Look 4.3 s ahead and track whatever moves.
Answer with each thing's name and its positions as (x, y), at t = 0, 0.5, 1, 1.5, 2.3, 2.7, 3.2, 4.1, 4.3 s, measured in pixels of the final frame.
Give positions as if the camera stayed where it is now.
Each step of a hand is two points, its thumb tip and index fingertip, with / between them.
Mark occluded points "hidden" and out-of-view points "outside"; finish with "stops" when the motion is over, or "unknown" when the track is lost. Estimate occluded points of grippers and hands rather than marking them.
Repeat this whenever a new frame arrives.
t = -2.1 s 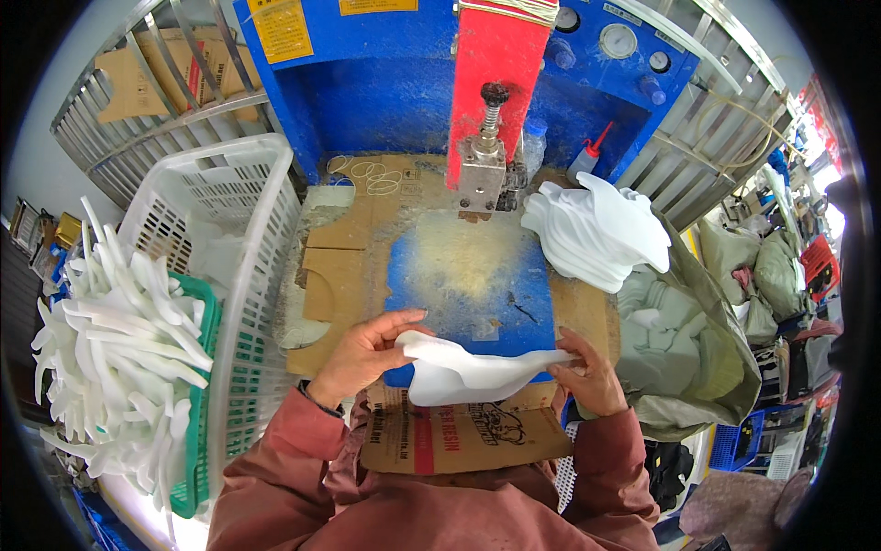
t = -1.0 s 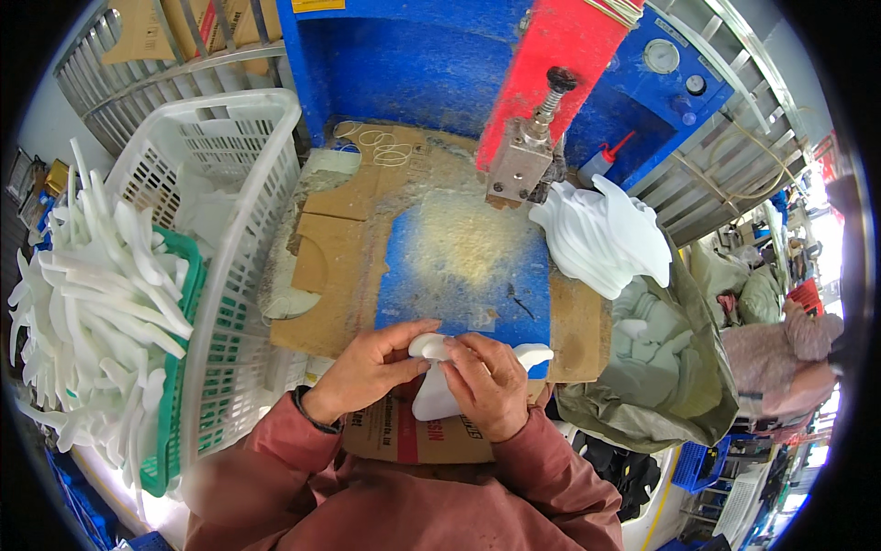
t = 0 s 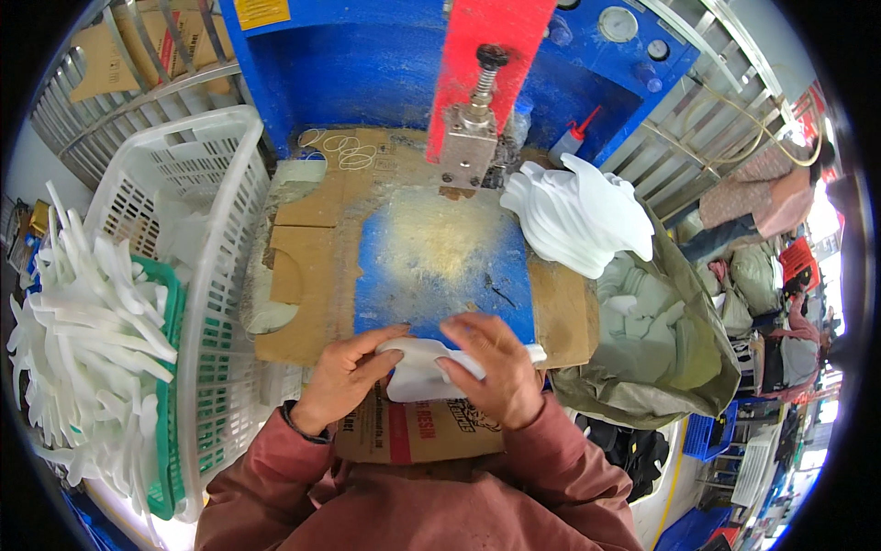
white foam sheet with padded strip: (440, 368) (423, 367) (425, 366) (450, 366) (427, 318) (427, 328) (432, 323) (410, 330) (350, 348)
left hand: (398, 356)/(405, 331) (389, 363)/(399, 340) (412, 380)/(420, 347) (409, 372)/(419, 352) (428, 362)/(422, 355) (426, 359)/(420, 353) (423, 356)/(415, 358) (417, 379)/(413, 373) (431, 394)/(429, 376)
right hand: (439, 365)/(442, 328) (433, 372)/(428, 358) (432, 375)/(427, 359) (465, 379)/(464, 362) (450, 383)/(450, 344) (447, 357)/(447, 342) (446, 358)/(446, 349) (439, 374)/(439, 358) (432, 380)/(427, 367)

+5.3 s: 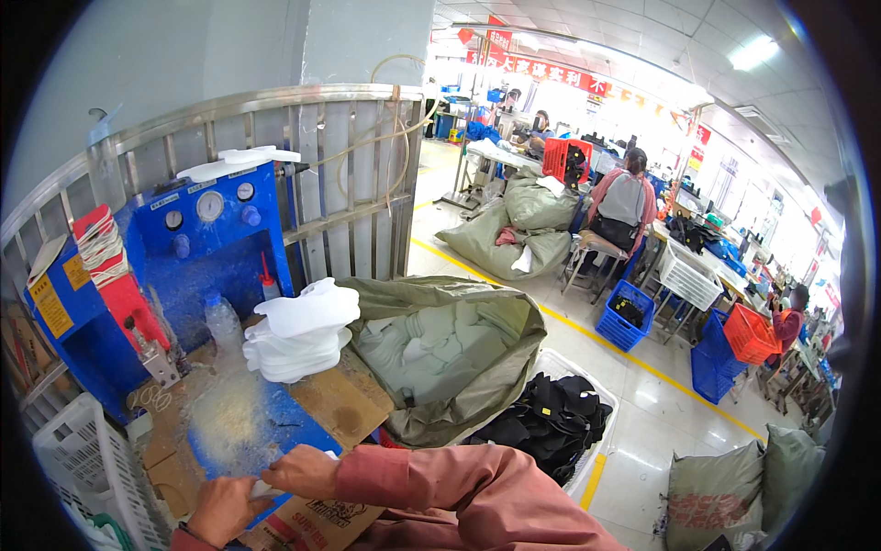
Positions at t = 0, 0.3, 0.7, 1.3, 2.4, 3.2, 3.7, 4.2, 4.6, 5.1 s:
white foam sheet with padded strip: (268, 485) (269, 488) (274, 483) (284, 458) hidden hidden hidden hidden hidden hidden
white foam sheet: (311, 309) (311, 309) (311, 309) (311, 309) (308, 308) (257, 444) (230, 473) (187, 473) (192, 464) (202, 447)
left hand: (268, 503)/(251, 494) (272, 493)/(256, 485) (270, 488)/(261, 487) (237, 481)/(230, 480) (71, 483)/(55, 446) (259, 460)/(257, 442) (214, 502)/(203, 479) (173, 502)/(156, 480) (177, 494)/(162, 470) (181, 474)/(170, 455)
right hand: (282, 485)/(275, 477) (283, 483)/(279, 471) (284, 476)/(285, 471) (325, 441)/(318, 432) (308, 346)/(301, 324) (310, 469)/(282, 453) (264, 432)/(261, 422) (218, 436)/(211, 424) (226, 427)/(218, 412) (238, 411)/(233, 399)

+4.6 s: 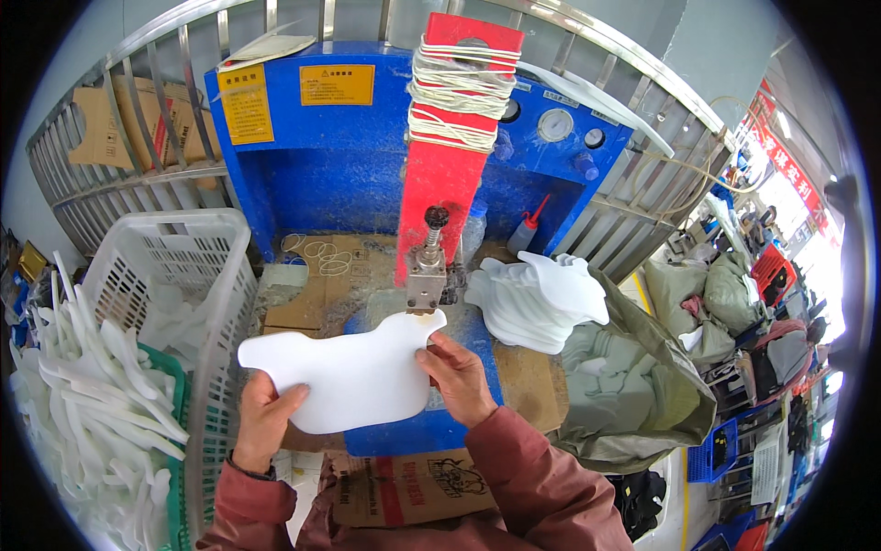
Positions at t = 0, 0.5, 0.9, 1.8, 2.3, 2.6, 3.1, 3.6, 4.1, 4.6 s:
white foam sheet: (351, 377) (376, 365) (402, 355) (413, 348) (433, 357) (445, 363) (466, 374) (485, 381) (440, 412) (436, 411)
left hand: (302, 393)/(298, 355) (325, 376)/(321, 344) (354, 363)/(351, 335) (360, 354)/(360, 322) (378, 362)/(381, 329) (395, 366)/(395, 330) (421, 372)/(422, 336) (443, 380)/(446, 351) (310, 467)/(301, 436) (152, 373)/(140, 337)
right hand: (418, 355)/(414, 331) (443, 347)/(440, 327) (470, 337)/(467, 320) (483, 334)/(477, 318) (502, 348)/(494, 334) (515, 355)/(507, 341) (532, 369)/(526, 358) (549, 382)/(544, 369) (509, 400)/(506, 390) (503, 407)/(499, 394)

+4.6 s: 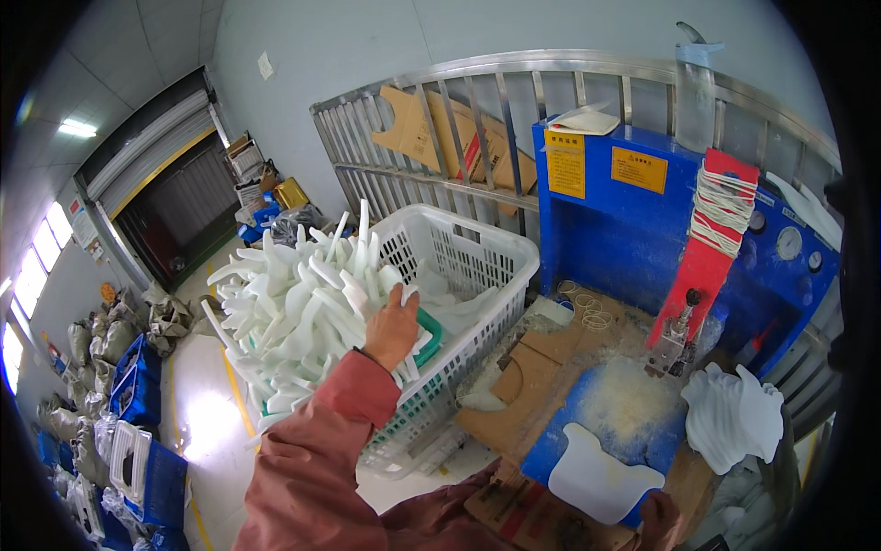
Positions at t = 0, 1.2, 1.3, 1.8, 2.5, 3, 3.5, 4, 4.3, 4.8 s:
white foam sheet: (600, 479) (599, 477) (599, 477) (599, 477) (580, 477) (580, 481) (576, 484) (575, 486) (587, 489) (588, 492)
curved white foam strip: (391, 282) (581, 501) (577, 503) (591, 478) (598, 464) (597, 468) (593, 466) (593, 461) (602, 474) (602, 474)
left hand: (407, 323)/(413, 295) (537, 481)/(565, 476) (538, 481)/(566, 476) (555, 450)/(570, 428) (558, 434)/(563, 423) (559, 433)/(561, 426) (558, 433)/(559, 426) (584, 452)/(597, 439) (582, 461)/(595, 451) (584, 468)/(591, 454)
right hand: (648, 505)/(654, 493) (573, 530)/(580, 494) (572, 527)/(581, 492) (582, 512)/(600, 473) (589, 489)/(600, 458) (588, 486)/(599, 460) (587, 486)/(596, 464) (587, 484)/(595, 466) (626, 492)/(633, 478) (640, 481)/(644, 473)

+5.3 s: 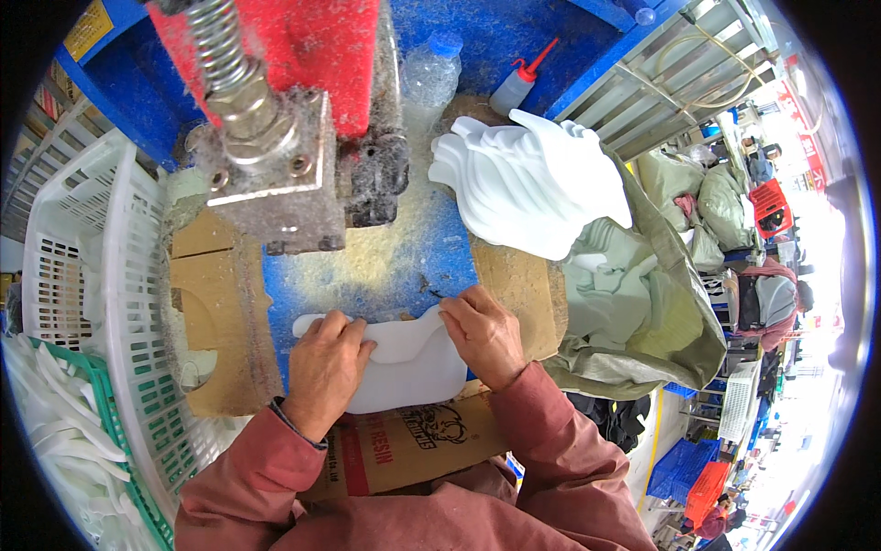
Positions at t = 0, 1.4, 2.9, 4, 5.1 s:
white foam sheet: (399, 368) (407, 354) (414, 331) (397, 403) (33, 273)
curved white foam strip: (396, 342) (380, 330) (402, 309) (404, 378) hidden
white foam sheet: (575, 165) (575, 165) (575, 165) (575, 165) (592, 179)
left hand: (367, 348)/(360, 327) (420, 342)/(425, 327) (420, 329)/(425, 304) (372, 392)/(365, 369) unknown
right hand: (447, 315)/(445, 306) (474, 305)/(477, 301) (462, 285)/(463, 284) (476, 395)/(469, 380) (582, 245)/(612, 202)

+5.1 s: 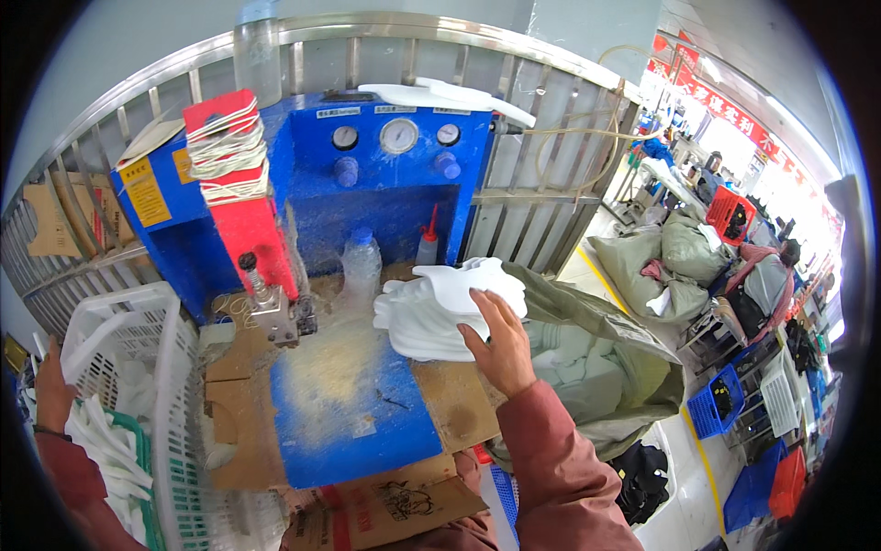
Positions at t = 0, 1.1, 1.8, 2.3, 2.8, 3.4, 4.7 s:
white foam sheet: (94, 344) (134, 352) (160, 335) (169, 349) (173, 350) (170, 374) hidden
white foam sheet: (471, 288) (417, 387) (411, 385) (420, 380) (464, 395) (428, 380) (387, 381)
left hand: (67, 391)/(54, 340) (331, 458)/(333, 422) (150, 335)/(144, 326) (165, 367)/(157, 373) (161, 375)/(161, 376) (154, 386)/(156, 390) (161, 356)/(157, 359)
right hand: (459, 332)/(468, 296) (445, 423)/(430, 412) (424, 417)/(410, 389) (429, 393)/(408, 372) (483, 433)/(467, 421) (442, 408)/(430, 378) (406, 405)/(392, 388)

